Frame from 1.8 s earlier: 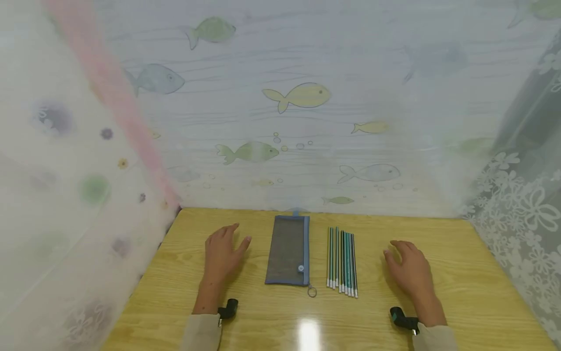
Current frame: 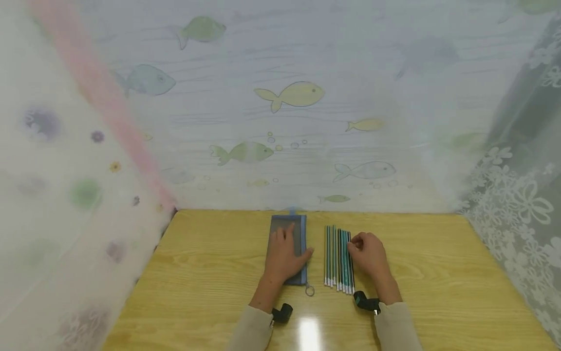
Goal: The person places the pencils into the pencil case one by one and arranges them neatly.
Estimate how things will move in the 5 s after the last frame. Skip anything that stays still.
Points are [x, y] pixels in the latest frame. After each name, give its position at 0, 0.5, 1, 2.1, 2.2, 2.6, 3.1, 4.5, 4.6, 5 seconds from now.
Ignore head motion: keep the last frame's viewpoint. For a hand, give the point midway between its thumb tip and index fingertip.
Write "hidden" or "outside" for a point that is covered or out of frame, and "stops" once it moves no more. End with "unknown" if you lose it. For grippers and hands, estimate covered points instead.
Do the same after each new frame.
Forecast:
dark striped pencil: [352, 263] [352, 263] [351, 262] [352, 264] [352, 264] [352, 263] [338, 256] [316, 247] stops
left hand: [299, 235] [301, 238] [298, 241] [299, 257] [300, 256] [299, 253] [298, 250] stops
right hand: [348, 244] [348, 253] [349, 255] [349, 260] [349, 259] [350, 260] [339, 253] [314, 242] [312, 242] [309, 243]

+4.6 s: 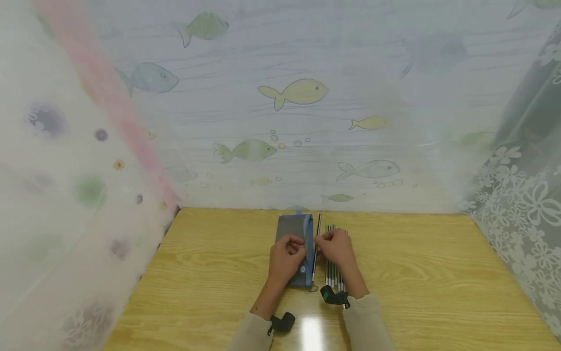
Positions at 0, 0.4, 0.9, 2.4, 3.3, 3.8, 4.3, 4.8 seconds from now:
right hand: [315, 242] [311, 242] [311, 242] [330, 235] [347, 251] [349, 256] [349, 254] [352, 252]

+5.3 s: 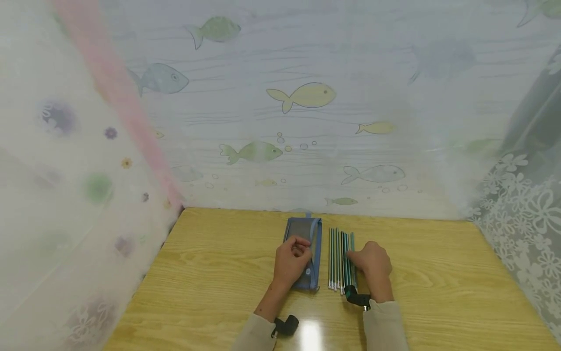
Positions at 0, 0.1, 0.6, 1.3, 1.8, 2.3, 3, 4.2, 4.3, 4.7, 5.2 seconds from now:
teal striped pencil: [354, 263] [355, 263] [353, 257] [331, 254] [326, 252] [321, 253] [315, 254] hidden hidden hidden hidden
right hand: [352, 258] [352, 258] [351, 255] [333, 251] [327, 250] [321, 246] [315, 246] [348, 251] stops

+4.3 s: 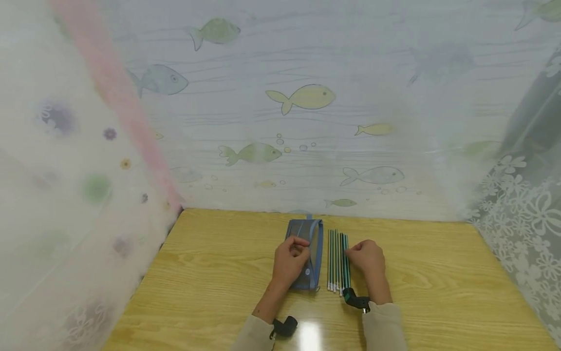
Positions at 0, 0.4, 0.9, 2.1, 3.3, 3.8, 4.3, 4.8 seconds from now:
teal striped pencil: [348, 265] [350, 266] [351, 266] [330, 252] [327, 240] [329, 237] [325, 239] [313, 251]
right hand: [346, 254] [348, 255] [348, 255] [331, 242] [326, 235] [330, 230] [325, 235] [314, 245]

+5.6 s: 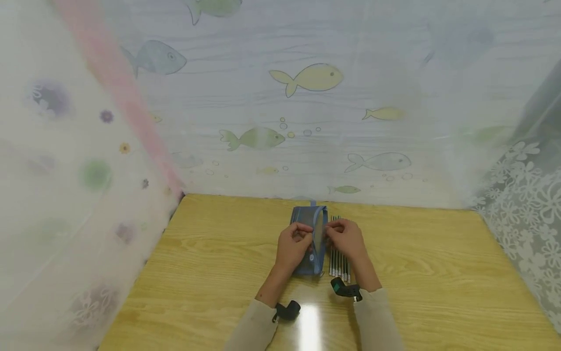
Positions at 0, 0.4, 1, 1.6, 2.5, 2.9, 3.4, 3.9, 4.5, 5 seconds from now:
teal striped pencil: hidden [348, 251] [348, 251] [351, 251] [355, 247] [349, 243] [334, 244] [326, 242] [323, 242] [321, 242]
right hand: [324, 228] [347, 232] [347, 242] [348, 242] [351, 239] [346, 234] [334, 234] [325, 233] [321, 230] [321, 229]

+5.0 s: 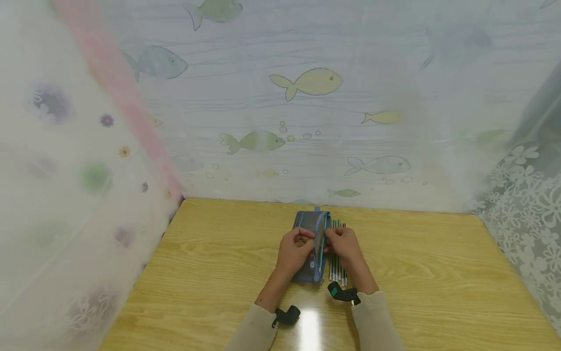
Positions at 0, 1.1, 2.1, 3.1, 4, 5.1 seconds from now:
right hand: [321, 233] [332, 234] [342, 245] stops

